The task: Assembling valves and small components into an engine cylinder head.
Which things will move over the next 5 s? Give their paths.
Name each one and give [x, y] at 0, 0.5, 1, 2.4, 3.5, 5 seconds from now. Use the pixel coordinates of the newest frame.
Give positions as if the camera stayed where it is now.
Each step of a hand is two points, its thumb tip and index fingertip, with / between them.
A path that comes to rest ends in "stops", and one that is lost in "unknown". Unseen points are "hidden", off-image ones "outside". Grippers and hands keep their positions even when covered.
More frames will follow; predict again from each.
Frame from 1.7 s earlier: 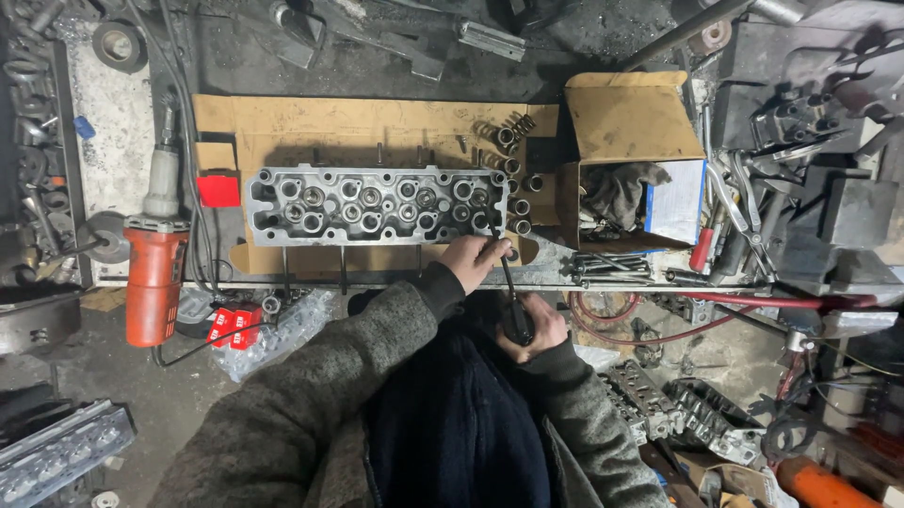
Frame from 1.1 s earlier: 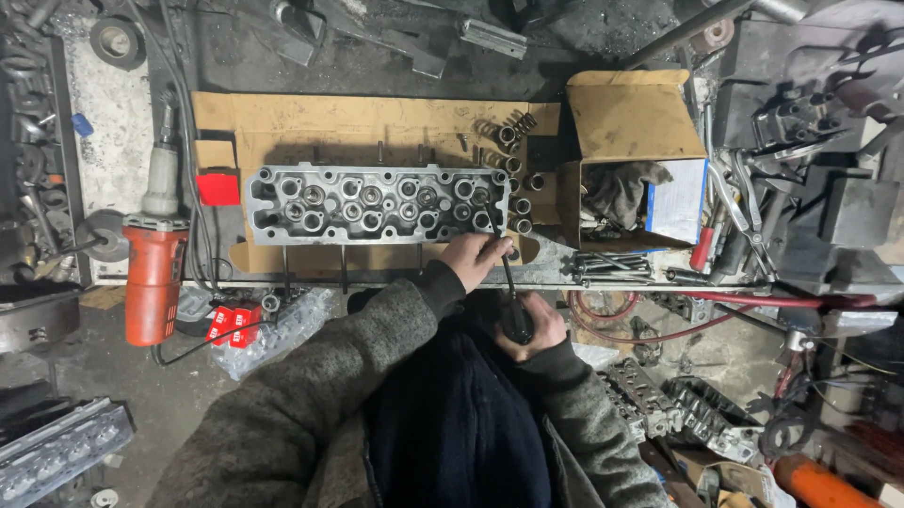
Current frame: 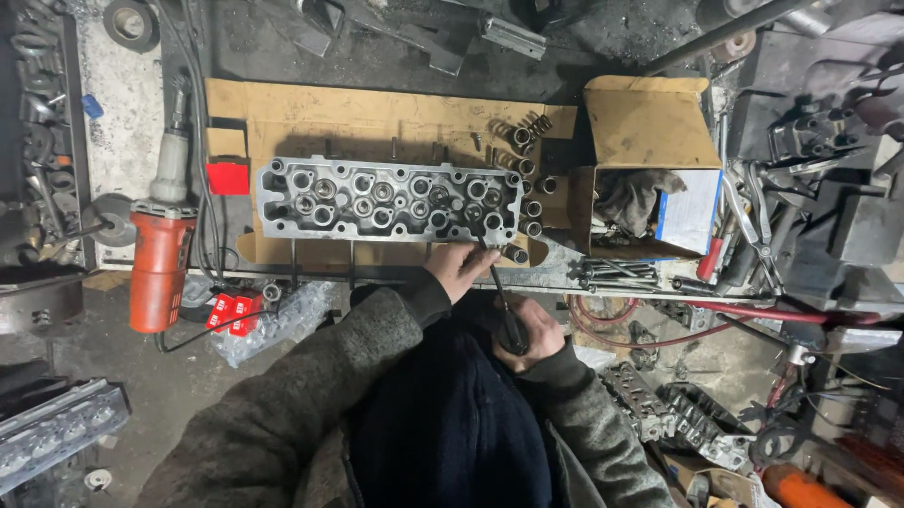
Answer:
red oil can with long spout: [510, 330] [490, 323] [488, 330] [457, 320] [412, 299] [407, 312]
left hand: [496, 255]/[487, 261] [475, 245]/[477, 254] [468, 255]/[471, 262] [431, 246]/[440, 249] [379, 231]/[392, 232] [369, 247]/[378, 244]
right hand: [499, 339]/[502, 303] [484, 328]/[486, 298] [483, 336]/[484, 300] [463, 323]/[460, 292] [426, 308]/[420, 282] [423, 321]/[414, 290]

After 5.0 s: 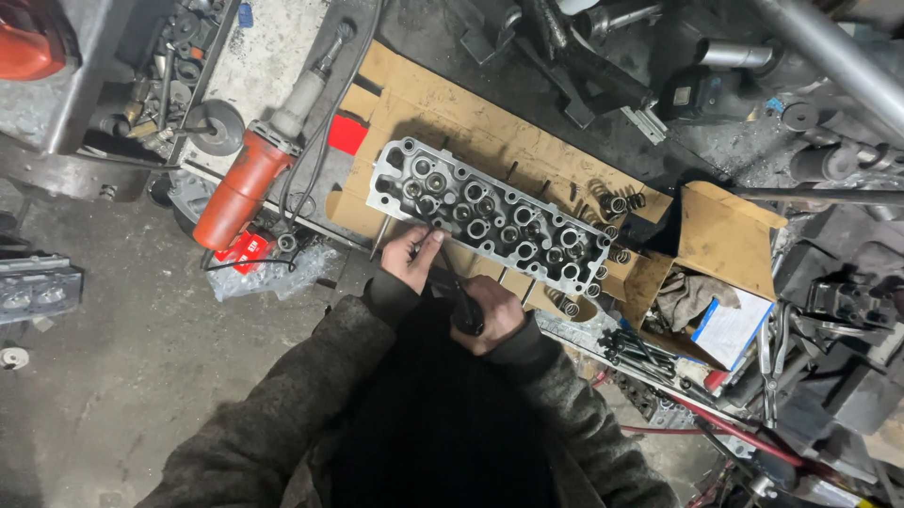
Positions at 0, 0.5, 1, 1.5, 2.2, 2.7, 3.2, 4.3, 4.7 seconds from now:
red oil can with long spout: [468, 312] [575, 253] [530, 110] [539, 110] stops
handful of small metal valve parts: hidden hidden hidden [498, 301] [513, 293] [524, 277] hidden hidden hidden
left hand: [440, 235]/[445, 235] [457, 267]/[462, 276] [456, 262]/[465, 261] [510, 278]/[499, 289] [510, 288]/[504, 290] [520, 272]/[511, 271] [493, 227]/[507, 216] [525, 223]/[528, 247] [519, 215]/[505, 232]
right hand: [458, 323]/[462, 292] [538, 254]/[563, 207] [530, 123]/[549, 72] [487, 302]/[505, 288] [511, 301]/[523, 289] [525, 292]/[537, 278] [556, 260]/[563, 246] [510, 266]/[522, 251] [518, 253]/[524, 234]

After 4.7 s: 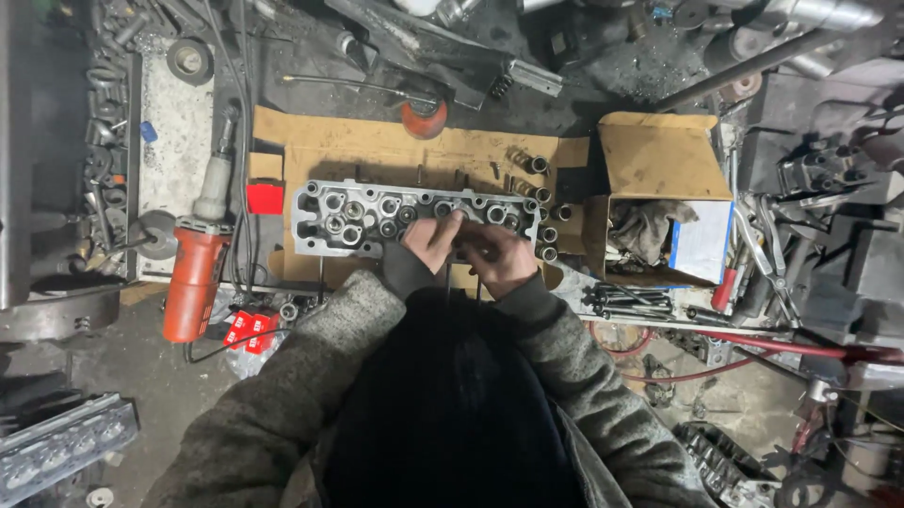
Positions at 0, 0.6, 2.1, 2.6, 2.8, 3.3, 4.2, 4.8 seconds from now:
handful of small metal valve parts: hidden [436, 233] [421, 237] [440, 233] [435, 230] hidden hidden [406, 295]
left hand: [458, 210]/[458, 230] [441, 232]/[445, 228] [438, 236]/[443, 225] [442, 235]/[445, 248] [439, 229]/[446, 234] [383, 212]/[390, 235] [393, 233]/[408, 245] [379, 276]/[410, 313]
right hand: [468, 245]/[466, 225] [469, 228]/[465, 214] [450, 230]/[452, 216] [445, 240]/[445, 225] [445, 235]/[441, 221] [411, 208]/[414, 199] [411, 216]/[415, 207] [413, 303]/[403, 290]

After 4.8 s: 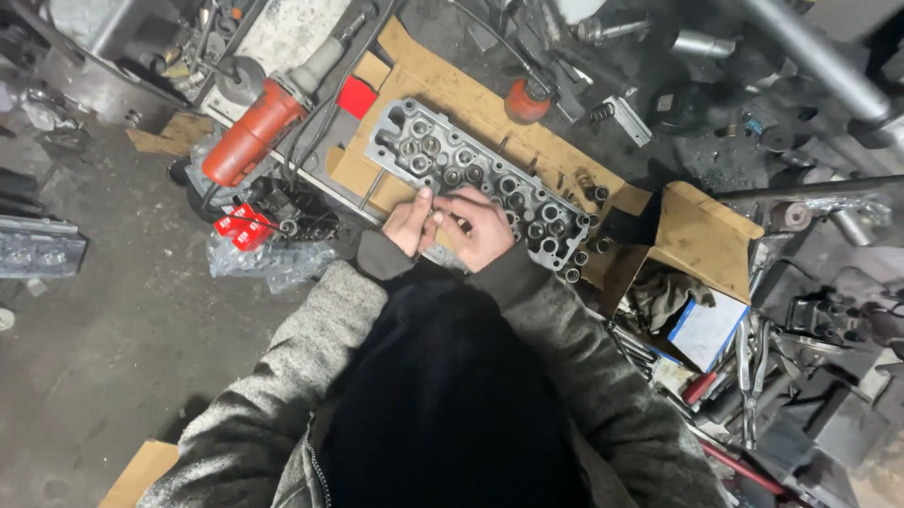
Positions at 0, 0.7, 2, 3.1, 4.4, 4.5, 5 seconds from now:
handful of small metal valve parts: [431, 219] [388, 140] [404, 121] hidden [439, 114] [439, 127] [453, 154]
left hand: [419, 186]/[423, 238] [399, 90]/[398, 150] [403, 63]/[417, 133] [413, 118]/[418, 107] [439, 65]/[448, 113] [442, 68]/[457, 125] [452, 132]/[467, 137]
right hand: [438, 222]/[436, 206] [433, 123]/[440, 116] [419, 120]/[429, 106] [426, 124]/[429, 109] [424, 127]/[439, 105] [431, 129]/[447, 107] [470, 159]/[479, 148]

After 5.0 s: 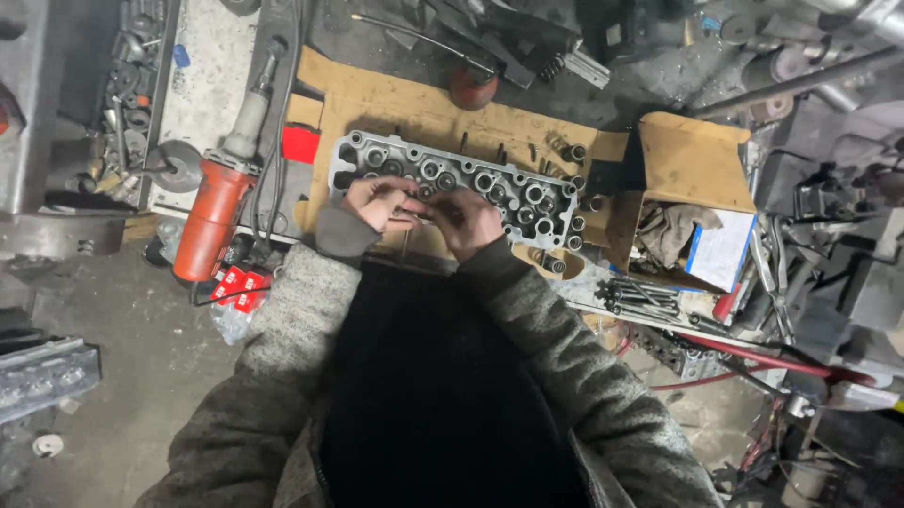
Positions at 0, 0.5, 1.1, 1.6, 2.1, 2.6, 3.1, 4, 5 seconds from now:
left hand: [403, 186]/[419, 183] [421, 188]/[421, 178] [420, 194]/[420, 182] [420, 191]/[423, 177] [443, 204]/[457, 190] [448, 228]/[458, 214] [474, 230]/[474, 223] [455, 252]/[455, 238] [462, 231]/[476, 225]
right hand: [431, 211]/[436, 198] [429, 198]/[432, 187] [434, 203]/[437, 193] [442, 199]/[445, 191] [443, 220]/[448, 195] [452, 245]/[454, 228] [487, 231]/[491, 220] [481, 239]/[483, 227] [487, 243]/[489, 234]

